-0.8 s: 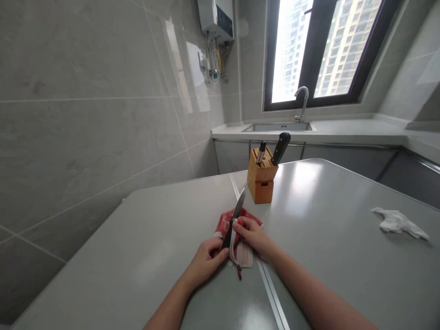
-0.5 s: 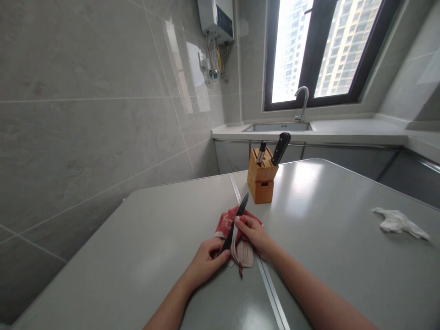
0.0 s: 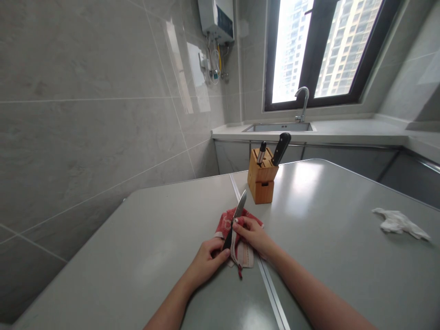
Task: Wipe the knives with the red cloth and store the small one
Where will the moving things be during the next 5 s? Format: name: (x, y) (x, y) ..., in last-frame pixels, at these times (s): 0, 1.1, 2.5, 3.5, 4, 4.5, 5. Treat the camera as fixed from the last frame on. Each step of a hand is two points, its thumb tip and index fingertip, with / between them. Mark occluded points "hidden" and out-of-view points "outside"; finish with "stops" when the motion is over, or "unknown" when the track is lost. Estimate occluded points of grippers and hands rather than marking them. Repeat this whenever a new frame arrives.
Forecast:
left hand: (230, 250)/(225, 259) (226, 244)/(225, 255) (230, 249)/(224, 257) (227, 244)/(223, 255) (223, 240)/(222, 249) (226, 244)/(221, 253) (230, 250)/(223, 254)
right hand: (234, 225)/(233, 227) (238, 218)/(236, 222) (232, 228)/(233, 227) (227, 240)/(228, 235) (234, 229)/(232, 227) (237, 220)/(236, 224) (233, 226)/(232, 225)

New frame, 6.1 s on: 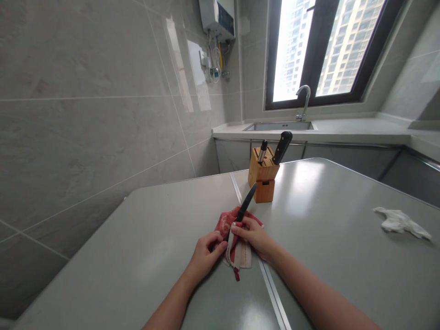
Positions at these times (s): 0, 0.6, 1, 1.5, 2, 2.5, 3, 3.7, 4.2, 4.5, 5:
left hand: (227, 242)/(222, 250) (224, 238)/(220, 250) (227, 241)/(227, 241) (227, 242)/(224, 240) (227, 243)/(226, 244) (227, 242)/(225, 252) (226, 239)/(229, 249) (225, 238)/(224, 251) (225, 238)/(223, 252) (224, 237)/(224, 250) (220, 235)/(223, 246)
right hand: (233, 228)/(232, 226) (239, 220)/(235, 218) (240, 218)/(236, 218) (238, 220)/(235, 218) (236, 226)/(234, 219) (234, 232)/(234, 227) (229, 238)/(231, 233) (229, 234)/(232, 232) (236, 222)/(236, 223) (240, 216)/(240, 221) (238, 220)/(237, 220)

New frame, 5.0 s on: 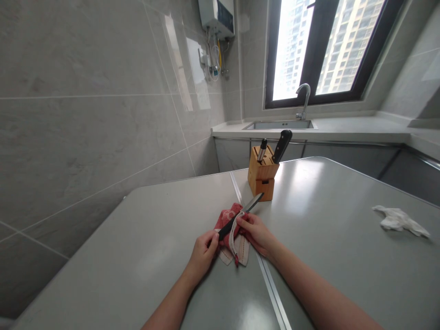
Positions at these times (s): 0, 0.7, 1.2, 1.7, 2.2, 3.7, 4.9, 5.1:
left hand: (220, 233)/(222, 245) (226, 239)/(226, 249) (227, 242)/(225, 252) stops
right hand: (238, 219)/(237, 219) (236, 218)/(238, 222) (237, 219)/(236, 221) (232, 226)/(234, 226) (228, 235)/(230, 232) (235, 222)/(231, 221) (229, 233)/(224, 230) (227, 236)/(223, 233)

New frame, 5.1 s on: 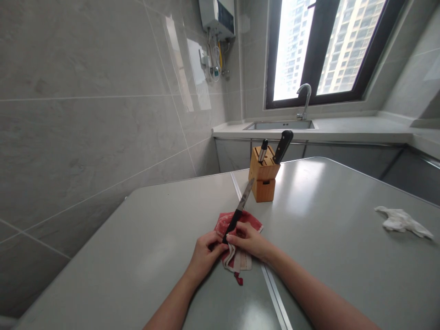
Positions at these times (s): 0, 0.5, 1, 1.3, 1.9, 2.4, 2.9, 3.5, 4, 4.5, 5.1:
small black-handled knife: (239, 211) (240, 211) (239, 211) (236, 211) (222, 215) (208, 217) (207, 217) (202, 213) (217, 154) (265, 129) (266, 131)
left hand: (227, 244)/(224, 250) (227, 244)/(220, 251) (229, 247)/(216, 249) (221, 236)/(220, 233) (224, 237)/(224, 238) (217, 231)/(214, 235) (215, 229)/(213, 234) (209, 227)/(208, 230) (207, 167)/(205, 161) (267, 114)/(258, 116) (272, 115)/(263, 117)
right hand: (228, 237)/(224, 233) (227, 240)/(225, 237) (226, 242)/(224, 239) (225, 245)/(222, 241) (222, 256)/(227, 253) (224, 249)/(230, 249) (224, 247)/(230, 248) (226, 238)/(233, 243) stops

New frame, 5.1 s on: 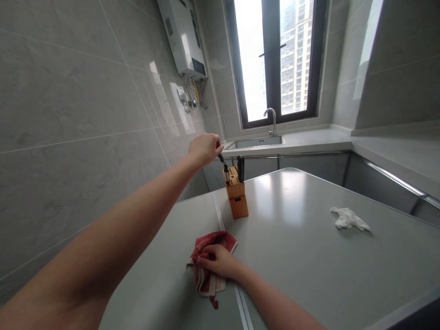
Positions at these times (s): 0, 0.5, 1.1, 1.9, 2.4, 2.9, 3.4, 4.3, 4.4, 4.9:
red cloth with cream border: (211, 260) (211, 260) (211, 261) (212, 260) (212, 260) (212, 261) (212, 259) (211, 260) (211, 261) (204, 255)
black-handled cleaver: (241, 171) (241, 171) (241, 171) (241, 171) (241, 171) (241, 170) (238, 163) (176, 178) (166, 204) (183, 230)
left hand: (223, 147)/(219, 149) (227, 150)/(220, 151) (228, 149)/(222, 149) (239, 154)/(232, 159) (237, 159)/(234, 162) (245, 175)/(241, 160) (241, 162)/(239, 147) (120, 185)/(106, 177) (111, 214)/(103, 209) (150, 250)/(144, 249)
right hand: (198, 262)/(204, 265) (198, 262)/(202, 265) (198, 262)/(202, 265) (198, 263)/(205, 265) (198, 263)/(205, 265) (198, 264)/(205, 266) (198, 262)/(202, 264) (199, 263)/(205, 265) (199, 270)/(204, 264) (214, 234)/(212, 235)

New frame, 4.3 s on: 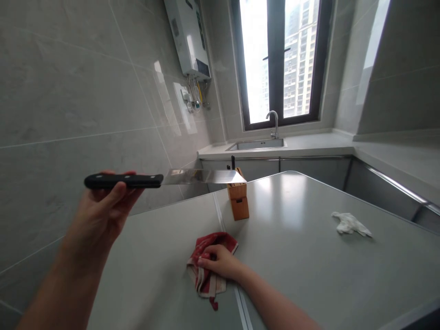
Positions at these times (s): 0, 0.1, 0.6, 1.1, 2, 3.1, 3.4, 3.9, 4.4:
red cloth with cream border: (211, 261) (211, 262) (204, 256) (205, 257) (213, 256) (208, 262) (211, 257) (211, 247) (213, 249)
black-handled cleaver: (180, 178) (169, 203) (182, 230) (194, 235) (205, 235) (209, 233) (205, 229) (202, 226) (208, 230)
left hand: (125, 183)/(113, 175) (115, 212)/(107, 206) (150, 249)/(144, 248) (165, 252)/(157, 248) (177, 264)/(170, 254) (196, 274)/(200, 270) (195, 270)/(197, 269) (194, 267)/(195, 268) (197, 273)/(198, 272)
right hand: (199, 264)/(205, 265) (199, 270)/(204, 265) (214, 235)/(213, 236) (219, 232)/(220, 230) (222, 229)/(223, 233) (216, 230)/(209, 232) (217, 241)/(215, 236) (222, 236)/(222, 226) (214, 237)/(216, 234)

